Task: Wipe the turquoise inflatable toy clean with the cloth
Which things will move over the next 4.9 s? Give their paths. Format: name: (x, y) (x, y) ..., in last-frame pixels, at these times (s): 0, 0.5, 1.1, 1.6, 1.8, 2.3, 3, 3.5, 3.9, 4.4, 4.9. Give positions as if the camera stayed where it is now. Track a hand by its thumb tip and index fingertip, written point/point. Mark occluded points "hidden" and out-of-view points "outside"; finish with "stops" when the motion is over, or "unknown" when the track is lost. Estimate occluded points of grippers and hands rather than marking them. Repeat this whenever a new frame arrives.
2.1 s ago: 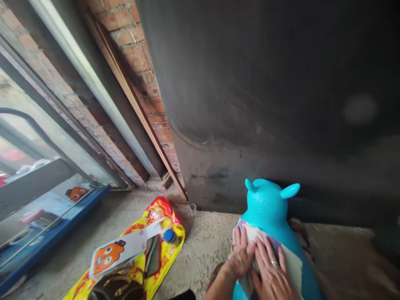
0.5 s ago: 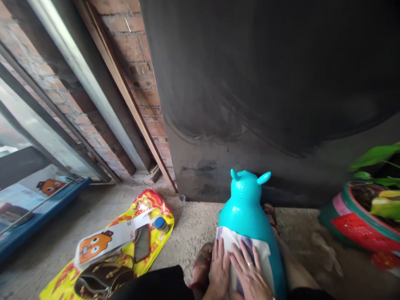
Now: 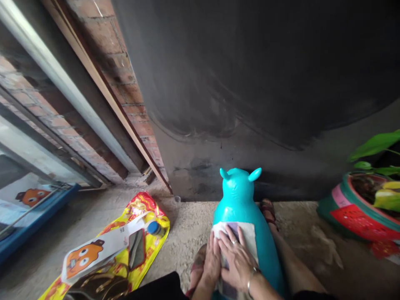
white cloth with purple stripes: (235, 250) (240, 254) (240, 251) (237, 241) (241, 265) (241, 233) (247, 251) (245, 232) (247, 237) (247, 249) (249, 249)
right hand: (224, 268)/(215, 239) (235, 281)/(222, 251) (244, 250)/(249, 233) (241, 241)/(248, 225) (245, 273)/(257, 258) (248, 221)/(255, 209) (256, 245)/(262, 235) (258, 221)/(259, 211) (257, 243)/(260, 234) (263, 251)/(269, 240) (261, 256)/(268, 245)

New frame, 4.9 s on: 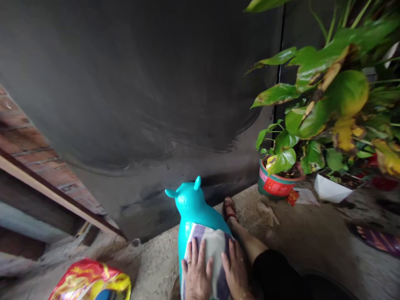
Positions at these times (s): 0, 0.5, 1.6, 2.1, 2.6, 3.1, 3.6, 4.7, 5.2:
white cloth with purple stripes: (213, 255) (212, 262) (206, 238) (203, 240) (207, 247) (204, 235) (211, 265) (206, 236) (207, 237)
left hand: (205, 260)/(202, 243) (203, 270)/(198, 253) (198, 244)/(192, 234) (199, 242)/(192, 232) (199, 254)/(193, 243) (195, 236)/(187, 228) (202, 271)/(194, 258) (202, 237)/(192, 228) (202, 240)/(193, 230)
right hand: (223, 254)/(229, 241) (218, 257)/(226, 241) (198, 181)/(199, 184) (204, 216)/(208, 205) (212, 247)/(212, 231) (205, 232)/(206, 217) (216, 264)/(216, 245) (208, 229)/(211, 212) (211, 238)/(217, 224)

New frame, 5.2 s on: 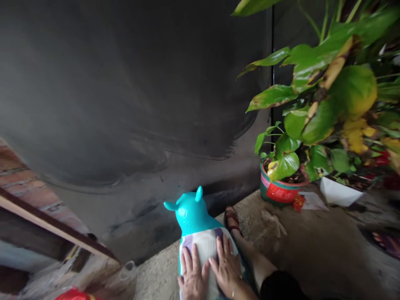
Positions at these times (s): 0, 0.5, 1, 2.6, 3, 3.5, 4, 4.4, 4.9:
white cloth with purple stripes: (208, 257) (216, 274) (209, 252) (214, 294) (204, 259) (214, 295) (199, 253) (188, 222) (194, 242)
left hand: (202, 262)/(192, 249) (214, 287)/(203, 267) (210, 254)/(201, 238) outside/(199, 287) (196, 266)/(188, 255) outside/(197, 291) (195, 257)/(185, 249) (182, 230)/(178, 226) (193, 258)/(185, 250)
right hand: (212, 259)/(218, 240) (227, 262)/(227, 245) (218, 230)/(218, 222) outside/(226, 272) (204, 254)/(209, 232) outside/(222, 280) (204, 244)/(204, 224) (175, 220)/(172, 200) (198, 241)/(198, 223)

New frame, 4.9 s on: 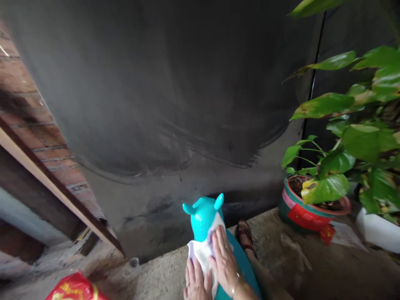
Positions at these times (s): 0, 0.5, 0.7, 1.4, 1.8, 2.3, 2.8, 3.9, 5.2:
white cloth with purple stripes: (207, 253) (211, 254) (214, 256) outside (217, 272) outside outside outside outside
left hand: (203, 271)/(195, 259) (204, 260)/(193, 249) (204, 260)/(193, 249) outside/(205, 284) (210, 272)/(199, 256) outside outside/(202, 291) outside outside
right hand: (212, 253)/(213, 232) (213, 243)/(224, 222) (216, 248)/(225, 231) (231, 284)/(240, 263) (220, 253)/(230, 235) outside (236, 270)/(236, 250) outside outside

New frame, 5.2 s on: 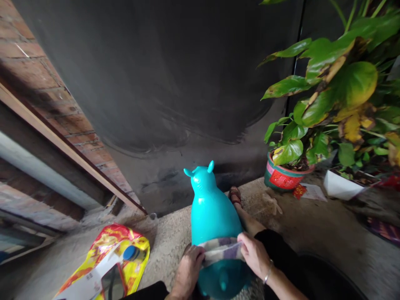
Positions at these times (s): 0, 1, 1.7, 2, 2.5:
white cloth with purple stripes: (221, 250) (217, 239) (214, 227) (214, 228) (214, 233)
left hand: (203, 252)/(206, 256) (190, 240)/(196, 239) unknown
right hand: (245, 245)/(237, 244) (234, 211)/(230, 213) (245, 236)/(242, 244) (244, 245)/(241, 251) (218, 216)/(217, 205)

